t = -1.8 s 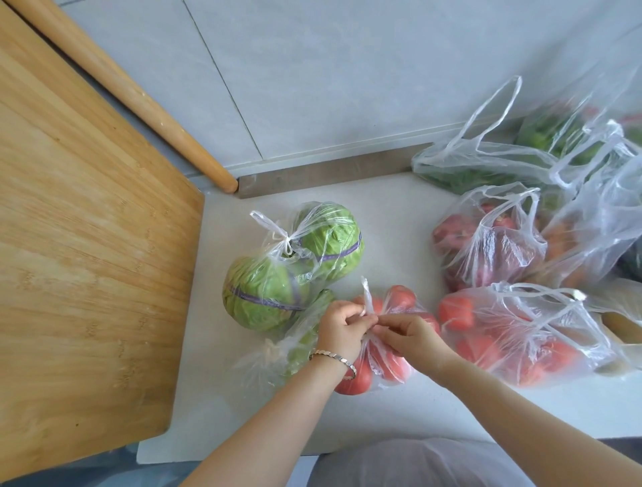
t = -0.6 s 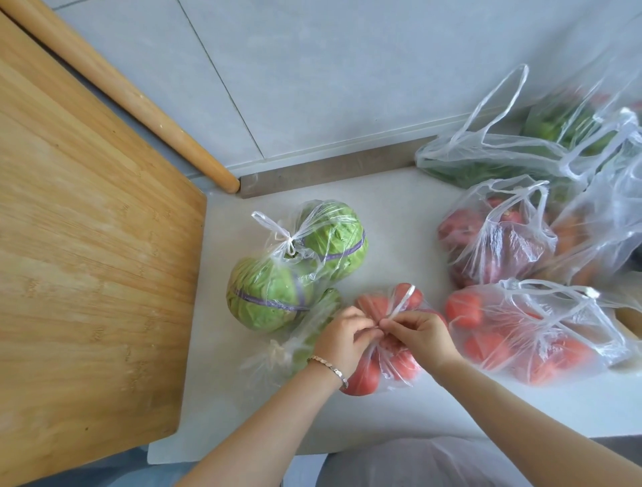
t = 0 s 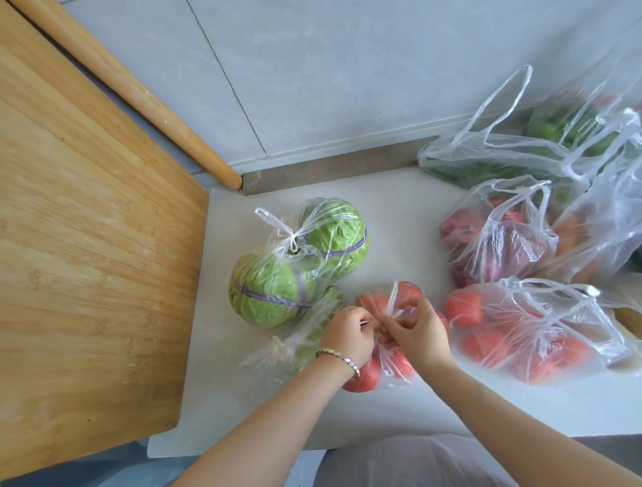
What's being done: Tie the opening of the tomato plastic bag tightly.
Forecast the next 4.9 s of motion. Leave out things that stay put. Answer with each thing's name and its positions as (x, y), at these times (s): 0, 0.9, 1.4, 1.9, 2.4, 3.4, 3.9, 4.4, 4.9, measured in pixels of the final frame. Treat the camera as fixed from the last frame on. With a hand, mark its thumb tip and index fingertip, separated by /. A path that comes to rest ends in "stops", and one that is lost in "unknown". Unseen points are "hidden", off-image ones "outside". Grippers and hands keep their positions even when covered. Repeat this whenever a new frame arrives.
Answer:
clear bag of tomatoes: (524, 331) (524, 331) (524, 331) (524, 331) (524, 331) outside (595, 338) (561, 333) (540, 341)
left hand: (375, 316)/(373, 321) (374, 318)/(373, 320) (378, 320)/(384, 326) (356, 316)/(359, 320) (441, 289)/(448, 287) (530, 283)/(522, 261) (521, 350)/(484, 304) (473, 288)/(487, 310) (476, 285)/(497, 306)
right hand: (380, 317)/(394, 311) (384, 331)/(387, 323) (388, 338)/(384, 336) (398, 343)/(395, 347) (464, 299)/(459, 297) outside (614, 365)/(613, 287) (579, 289)/(546, 303) (520, 289)/(514, 299)

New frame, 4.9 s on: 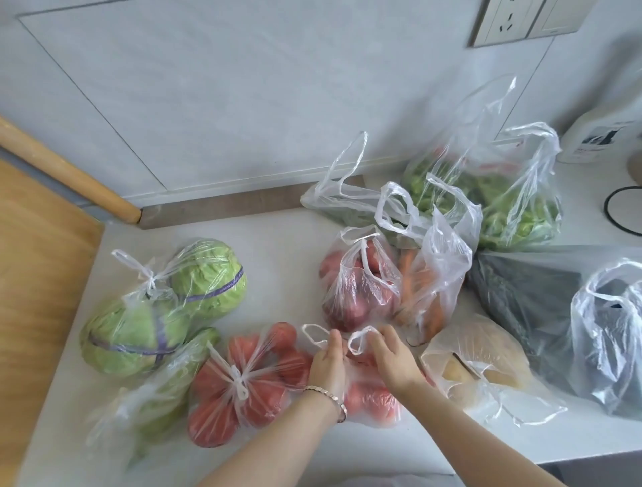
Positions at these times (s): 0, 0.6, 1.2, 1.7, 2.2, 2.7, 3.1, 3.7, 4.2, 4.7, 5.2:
left hand: (336, 327)/(352, 348) (347, 301)/(384, 351) (381, 311)/(386, 343) (378, 318)/(385, 341) (358, 320)/(364, 334) (342, 313)/(340, 323) (307, 334)/(303, 339) (378, 328)/(366, 357) (351, 308)/(360, 342) (394, 332)/(395, 333) (373, 354)/(363, 358)
right hand: (369, 332)/(366, 341) (379, 351)/(363, 327) (385, 325)/(384, 346) (395, 327)/(391, 343) (371, 367)/(364, 348) (383, 335)/(372, 349) (431, 384)/(420, 373) (392, 318)/(380, 320) (376, 344)/(373, 366) (369, 363)/(376, 383) (371, 348)/(368, 353)

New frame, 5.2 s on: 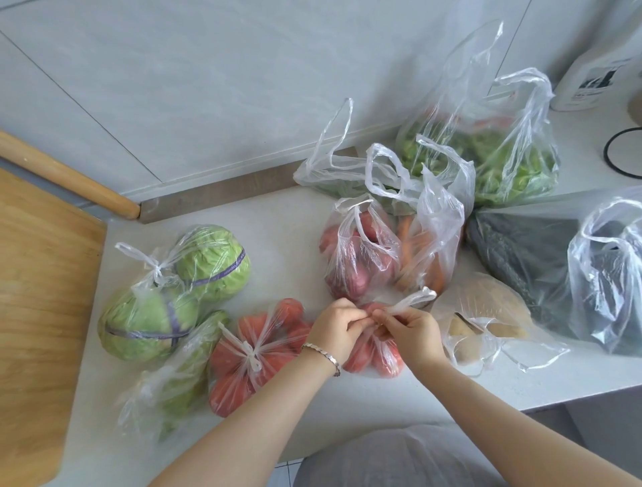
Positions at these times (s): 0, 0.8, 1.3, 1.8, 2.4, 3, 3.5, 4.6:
clear bag of tomatoes: (373, 342) (374, 344) (374, 345) (382, 355) (375, 353) stops
clear bag of red onions: (359, 250) (359, 250) (359, 250) (359, 250) (359, 250) (359, 250) (359, 250) (327, 268)
left hand: (377, 318)/(368, 323) (373, 328)/(372, 332) (371, 320)/(367, 324) (379, 330)/(376, 330) (378, 334)/(376, 330) (369, 325)/(366, 331) (344, 308)/(347, 311) (275, 224)/(282, 234)
right hand: (374, 313)/(371, 317) (378, 339)/(364, 330) (375, 330)/(367, 324) (386, 349)/(376, 347) (376, 352)/(369, 342) (370, 339)/(377, 345) (372, 331)/(379, 342) (345, 198)/(348, 222)

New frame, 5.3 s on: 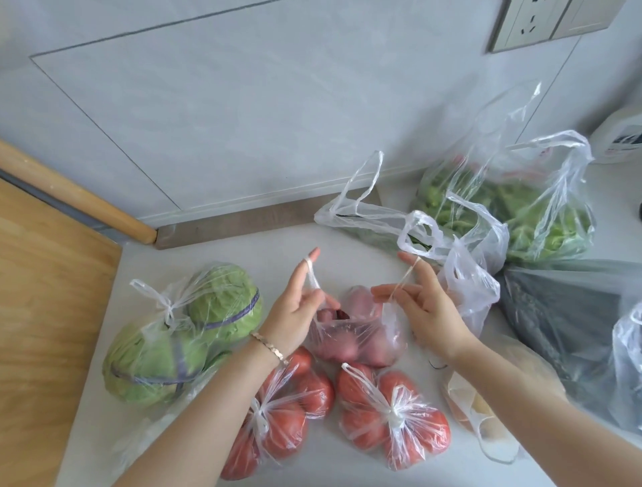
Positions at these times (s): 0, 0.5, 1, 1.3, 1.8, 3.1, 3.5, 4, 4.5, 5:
left hand: (320, 287)/(323, 251) (344, 269)/(359, 267) (343, 269)/(352, 262) (338, 280)/(341, 283) (351, 295)/(333, 305) (304, 288)/(293, 297) (361, 308)/(359, 303) (348, 284)/(353, 285) (331, 293)/(335, 299) (369, 266)/(377, 271)
right hand: (395, 289)/(394, 260) (343, 290)/(339, 293) (341, 290)/(335, 293) (353, 284)/(344, 288) (353, 293)/(364, 272) (396, 302)/(391, 318) (358, 274)/(354, 291) (348, 301)/(341, 309) (362, 297)/(353, 306) (344, 312)/(359, 320)

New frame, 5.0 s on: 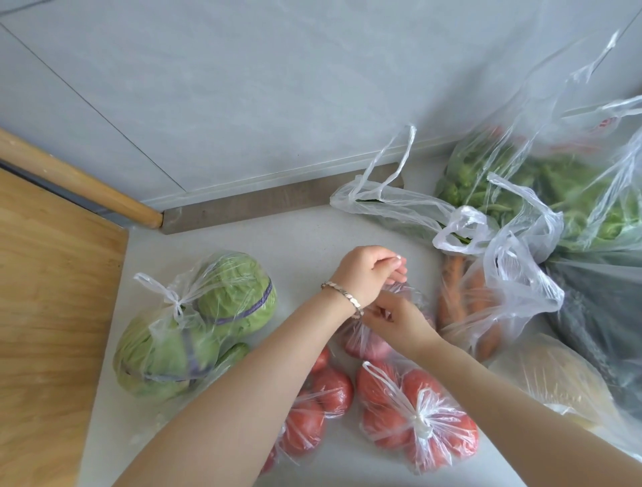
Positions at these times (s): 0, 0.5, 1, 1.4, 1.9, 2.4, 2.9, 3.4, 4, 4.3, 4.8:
left hand: (393, 259)/(402, 265) (372, 290)/(362, 280) (377, 302)/(372, 301) (368, 294)/(367, 296) (368, 299)/(368, 299) (361, 301)/(365, 305) (364, 302)/(365, 303) (365, 302)/(365, 304) (342, 290)/(350, 298) (351, 305)/(353, 301) (366, 312)/(360, 308)
right hand: (364, 307)/(382, 319) (374, 291)/(369, 299) (378, 294)/(371, 301) (366, 300)/(386, 282) (374, 309)/(366, 303) (377, 318)/(380, 310) (371, 316)/(364, 302) (377, 316)/(367, 309) (385, 344)/(386, 348) (378, 318)/(374, 317) (367, 315)/(368, 313)

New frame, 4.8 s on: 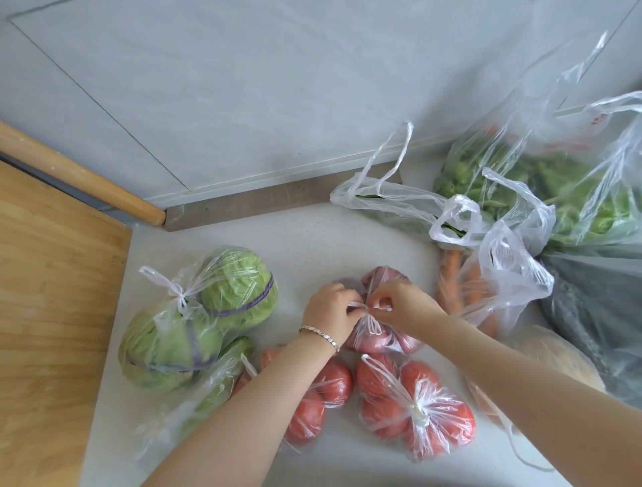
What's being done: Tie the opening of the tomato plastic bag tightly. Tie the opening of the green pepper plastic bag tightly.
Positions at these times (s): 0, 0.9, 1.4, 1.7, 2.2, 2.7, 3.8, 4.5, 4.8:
clear bag of red onions: (379, 313) (383, 327) stops
clear bag of green peppers: (391, 205) (414, 211) (394, 222) (354, 246) (355, 270) (388, 382) (396, 398) (385, 374) (410, 396)
left hand: (365, 305)/(360, 301) (386, 184)/(359, 141) (258, 107)/(254, 111) (282, 165)/(291, 126) (353, 198)/(370, 181) (349, 261)/(353, 263) (379, 318)/(377, 332) (286, 337)/(286, 341) (430, 372)/(407, 309)
right hand: (366, 309)/(368, 307) (452, 182)/(494, 107) (485, 129)/(460, 150) (400, 163)/(386, 164) (322, 228)/(342, 258) (361, 249)/(360, 290) (400, 357)/(389, 349) (513, 346)/(545, 373) (427, 315)/(412, 335)

